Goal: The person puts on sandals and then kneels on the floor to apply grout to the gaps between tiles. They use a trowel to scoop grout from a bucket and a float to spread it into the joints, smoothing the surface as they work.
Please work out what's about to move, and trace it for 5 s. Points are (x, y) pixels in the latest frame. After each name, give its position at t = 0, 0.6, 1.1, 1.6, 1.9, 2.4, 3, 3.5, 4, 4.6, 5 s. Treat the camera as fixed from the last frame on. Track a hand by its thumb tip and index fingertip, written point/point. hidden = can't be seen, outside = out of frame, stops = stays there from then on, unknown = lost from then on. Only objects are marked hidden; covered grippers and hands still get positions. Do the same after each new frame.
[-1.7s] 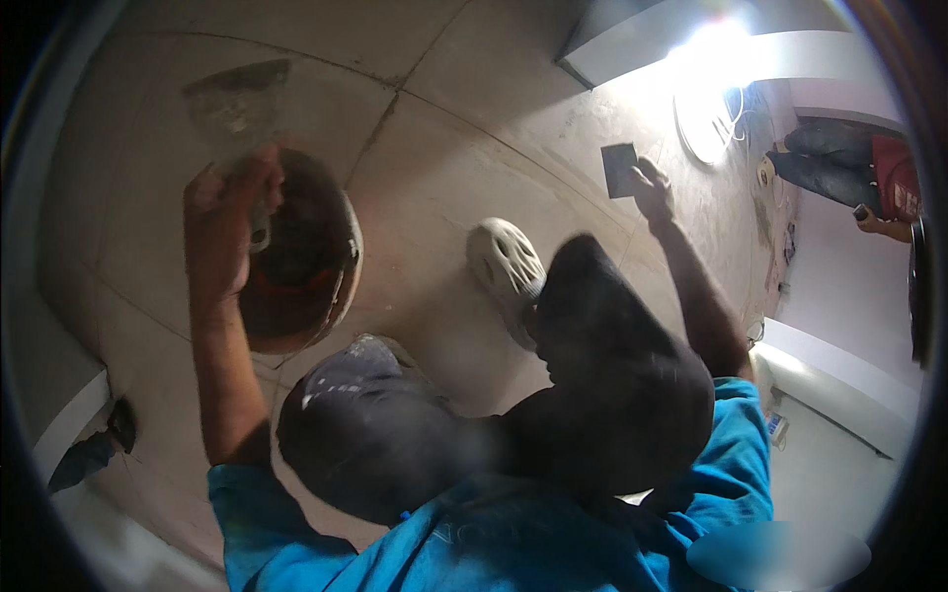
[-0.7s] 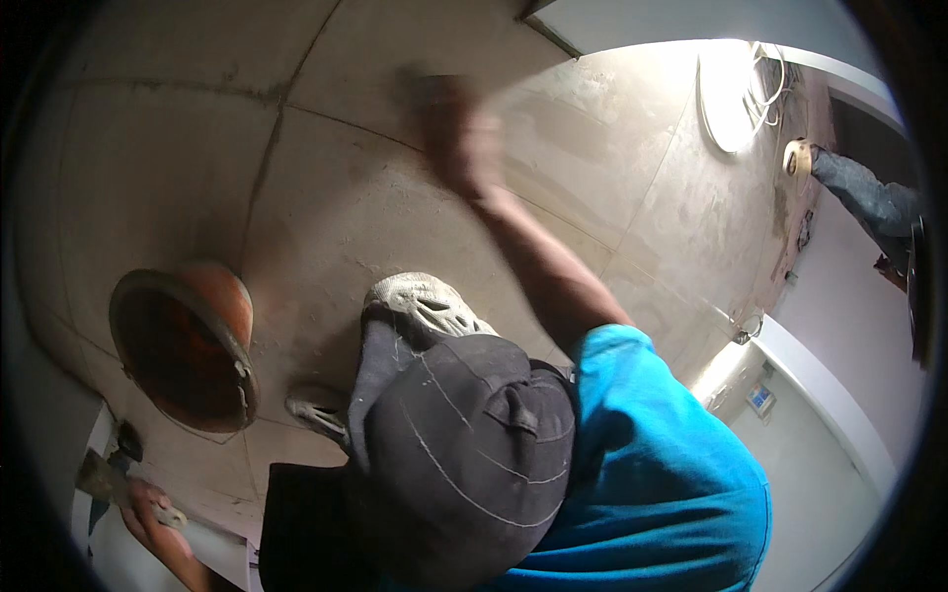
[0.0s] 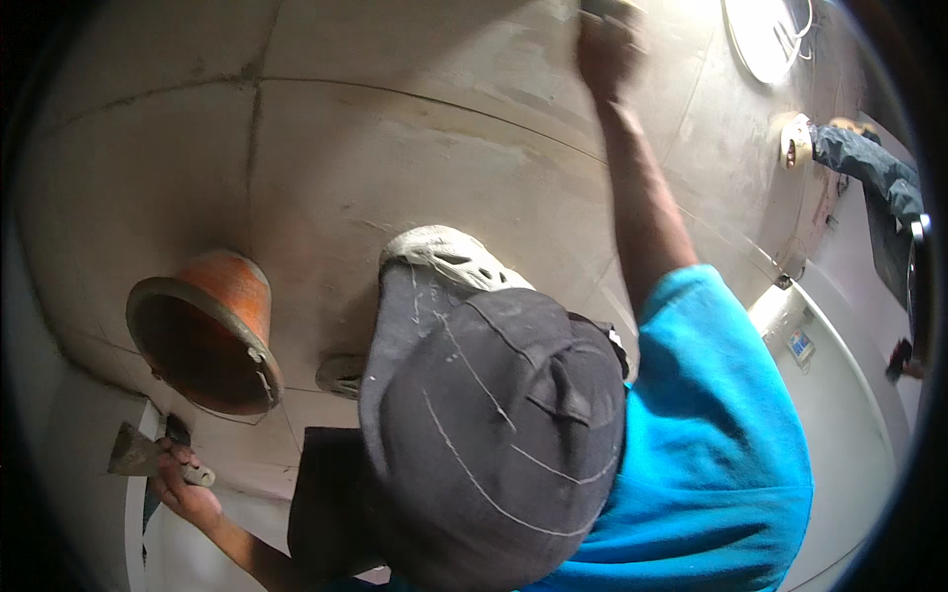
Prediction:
metal putty knife with handle: (151, 459) (214, 232) (221, 205) (233, 178) (241, 186) (208, 287) (212, 364) (213, 400) (210, 395) (212, 395) (206, 389)
rectangular grout float: (607, 9) (622, 4) outside (292, 89) (275, 100) (630, 7) (566, 4) hidden hidden hidden (591, 11)
left hand: (160, 458)/(171, 449) (244, 244)/(264, 250) (260, 227)/(250, 221) (241, 224)/(241, 209) (248, 229)/(225, 189) (224, 297)/(232, 304) (224, 374)/(238, 390) (231, 406)/(244, 415) (230, 403)/(244, 414) stops
right hand: (568, 12)/outside (594, 10)/(619, 9) outside (315, 106)/(310, 55) (291, 116)/(281, 73) (623, 26)/(637, 7) (589, 2)/outside outside outside outside (604, 10)/(590, 0)

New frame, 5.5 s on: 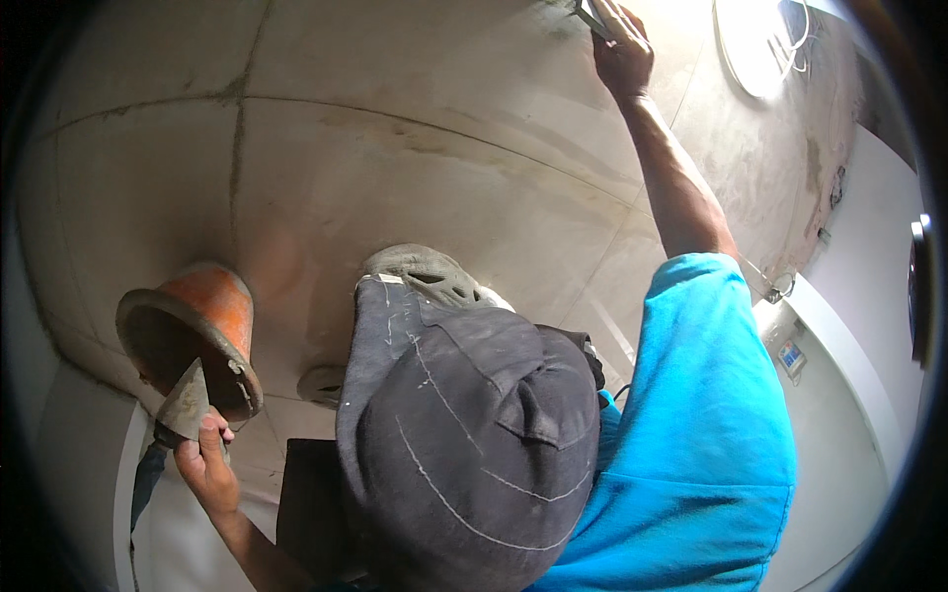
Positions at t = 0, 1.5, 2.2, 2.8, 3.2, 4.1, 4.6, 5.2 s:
metal putty knife with handle: (188, 410) (181, 403) (204, 371) (295, 212) (235, 202) (325, 177) (256, 278) (263, 355)
rectangular grout float: (592, 18) hidden outside (311, 141) (381, 147) (598, 156) (625, 10) hidden
left hand: (205, 418)/(221, 434) (200, 414)/(216, 430) (208, 383)/(224, 387) (283, 232)/(307, 219) (238, 242)/(250, 215) (314, 209)/(324, 201) (252, 296)/(266, 305) (269, 366)/(278, 379)
right hand: (603, 23)/outside (591, 25)/(573, 9) outside (373, 129)/(307, 146) (387, 121)/(363, 89) (638, 144)/(600, 110) (632, 17)/(622, 3) outside

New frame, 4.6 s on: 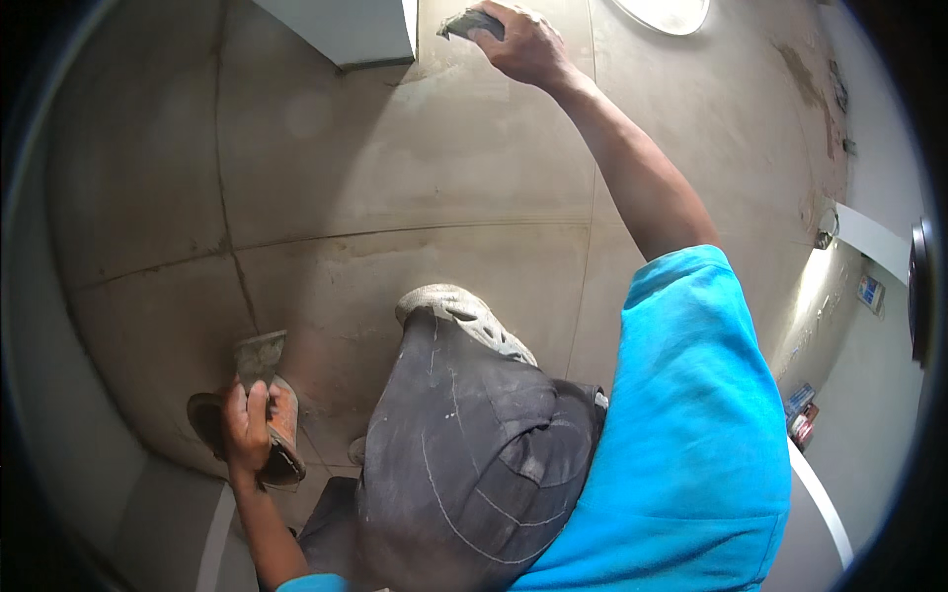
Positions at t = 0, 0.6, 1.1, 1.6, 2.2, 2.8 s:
metal putty knife with handle: (258, 373) (271, 423) (294, 401) (288, 405) (284, 412) (280, 413)
rectangular grout float: (472, 25) hidden hidden (434, 59) (437, 27) (420, 34)
left hand: (256, 385)/(269, 390) (272, 430)/(286, 440) (290, 414)/(305, 423) (287, 416)/(303, 423) (283, 423)/(300, 431) (281, 421)/(297, 427)
right hand: (479, 28)/(467, 19) outside outside (454, 64)/(435, 53) (450, 26)/(434, 27) (440, 37)/(426, 27)

